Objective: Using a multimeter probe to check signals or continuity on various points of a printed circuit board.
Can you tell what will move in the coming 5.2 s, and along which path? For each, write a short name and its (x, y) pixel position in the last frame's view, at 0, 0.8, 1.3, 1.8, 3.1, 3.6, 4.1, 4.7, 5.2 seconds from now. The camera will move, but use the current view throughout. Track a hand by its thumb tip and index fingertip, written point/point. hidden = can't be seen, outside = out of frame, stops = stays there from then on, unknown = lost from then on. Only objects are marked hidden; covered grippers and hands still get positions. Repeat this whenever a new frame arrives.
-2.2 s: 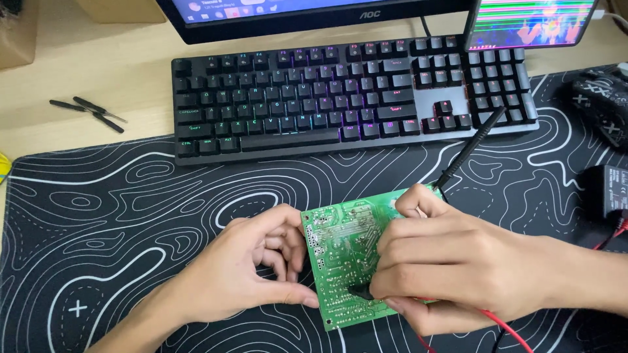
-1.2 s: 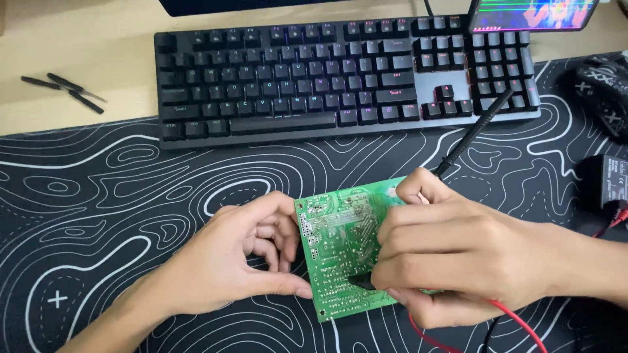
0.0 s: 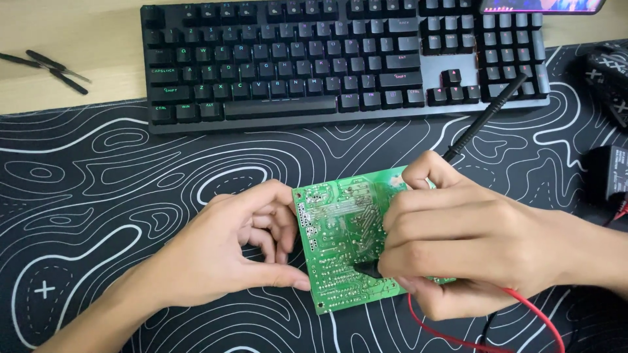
red multimeter probe: (390, 273) (395, 274) (399, 275) (402, 274) (385, 253) (386, 254) (380, 259) (385, 260) (385, 263)
right hand: (397, 262)/(390, 279) (405, 258)/(397, 278) (405, 260)/(398, 281) (405, 265)/(405, 281) (391, 247)/(387, 259) (390, 245)/(387, 259) (386, 254)/(381, 262) (387, 252)/(385, 267) (389, 250)/(389, 269)

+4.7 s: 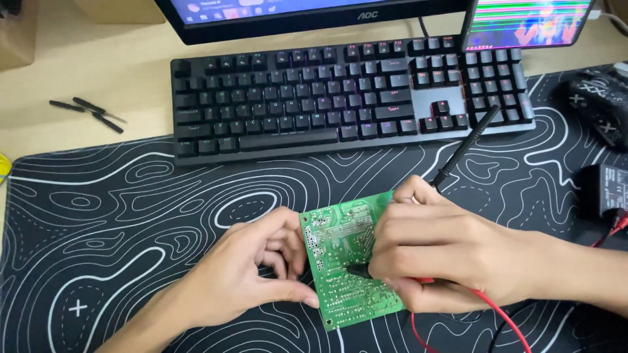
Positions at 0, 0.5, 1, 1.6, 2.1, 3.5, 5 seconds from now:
red multimeter probe: (381, 275) (381, 277) (379, 275) (378, 276) (375, 279) (373, 281) (357, 273)
right hand: (382, 267)/(381, 282) (384, 266)/(385, 283) (371, 289)/(375, 284) (370, 285)/(376, 284) (368, 285)/(376, 285) (367, 287)/(374, 285) (353, 282)/(361, 280)

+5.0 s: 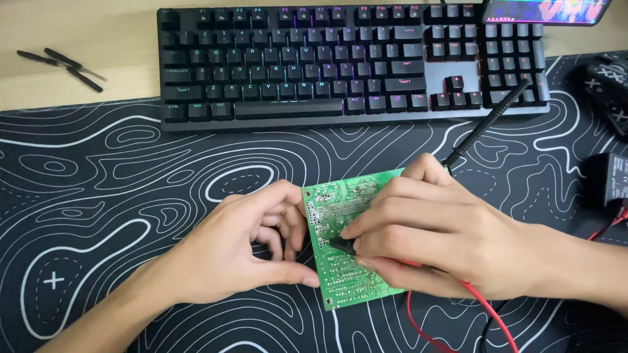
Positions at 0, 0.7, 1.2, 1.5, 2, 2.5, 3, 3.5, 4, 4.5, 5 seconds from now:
red multimeter probe: (365, 252) (349, 223) (351, 210) (346, 217) (335, 223) (337, 224) (334, 225) (331, 211) (310, 223) (313, 238) (316, 217)
left hand: (317, 290)/(307, 230) (317, 285)/(308, 230) (319, 275)/(312, 231) (317, 256)/(306, 238) (306, 218)/(305, 242) (306, 216)/(303, 240) (306, 220)/(301, 246) stops
right hand: (360, 261)/(368, 260) (328, 247)/(340, 235) (349, 204)/(358, 207) (334, 231)/(339, 214) (328, 241)/(328, 228) (330, 233)/(333, 227) (329, 242)/(325, 223) (339, 224)/(332, 186) (330, 234)/(314, 221) (324, 243)/(311, 236) (330, 214)/(323, 197)

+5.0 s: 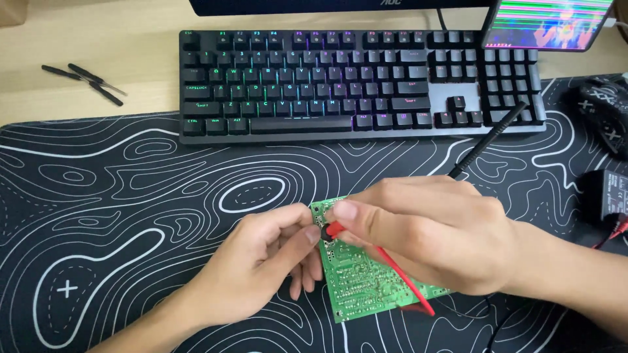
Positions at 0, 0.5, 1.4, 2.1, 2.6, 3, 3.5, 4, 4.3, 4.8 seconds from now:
red multimeter probe: (336, 228) (335, 249) (337, 210) (340, 192) (332, 233) (336, 257) (336, 236) (336, 256) (351, 223) (337, 261)
right hand: (347, 226)/(345, 209) (335, 239)/(335, 249) (350, 241)/(343, 175) (347, 218)/(349, 147) (334, 234)/(330, 228) (339, 251)/(324, 242) (329, 259)/(326, 217) (327, 279)/(324, 244) (362, 239)/(365, 210) (325, 268)/(335, 249)

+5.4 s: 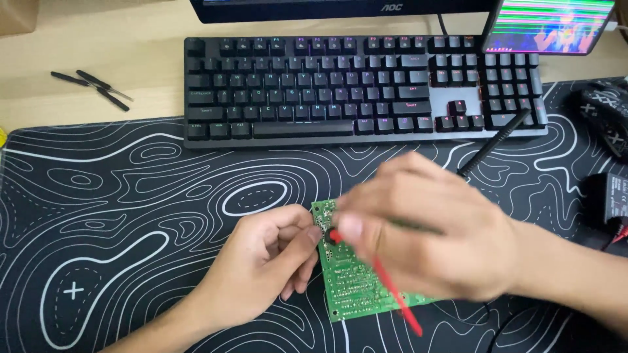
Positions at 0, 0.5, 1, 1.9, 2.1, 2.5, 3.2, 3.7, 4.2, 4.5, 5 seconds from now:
red multimeter probe: (337, 235) (346, 220) (350, 239) (348, 263) (348, 249) (349, 268) (354, 248) (345, 254) (350, 255) (350, 253) (343, 248)
left hand: (321, 233)/(313, 258) (320, 233)/(313, 258) (318, 230)/(310, 261) (326, 244)/(308, 286) (326, 244)/(306, 284) (325, 244)/(306, 283) (326, 244)/(308, 284) stops
right hand: (355, 242)/(347, 223) (351, 246)/(344, 193) (357, 254)/(356, 217) (371, 281)/(348, 274) (358, 254)/(344, 232) (362, 281)/(350, 281) (356, 256)/(365, 255) (355, 250)/(352, 246) (358, 268)/(347, 260) (354, 261)/(343, 249) (349, 259)/(346, 240)

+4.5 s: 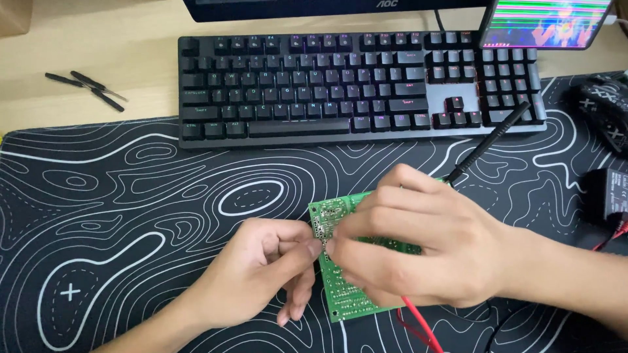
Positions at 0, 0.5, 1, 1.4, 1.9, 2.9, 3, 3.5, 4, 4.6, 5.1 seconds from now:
red multimeter probe: (345, 255) (339, 249) (340, 254) (342, 257) (332, 261) (346, 264) (347, 257) (354, 259) (355, 261) (363, 272) (401, 303)
right hand: (349, 262)/(339, 250) (345, 261)/(342, 241) (344, 263)/(342, 250) (342, 267)/(347, 257) (345, 269)/(333, 251) (346, 270)/(329, 267) (343, 265)/(331, 264) (343, 276)/(340, 257) (344, 281)/(339, 258) (353, 295)/(364, 265) (412, 312)/(401, 301)

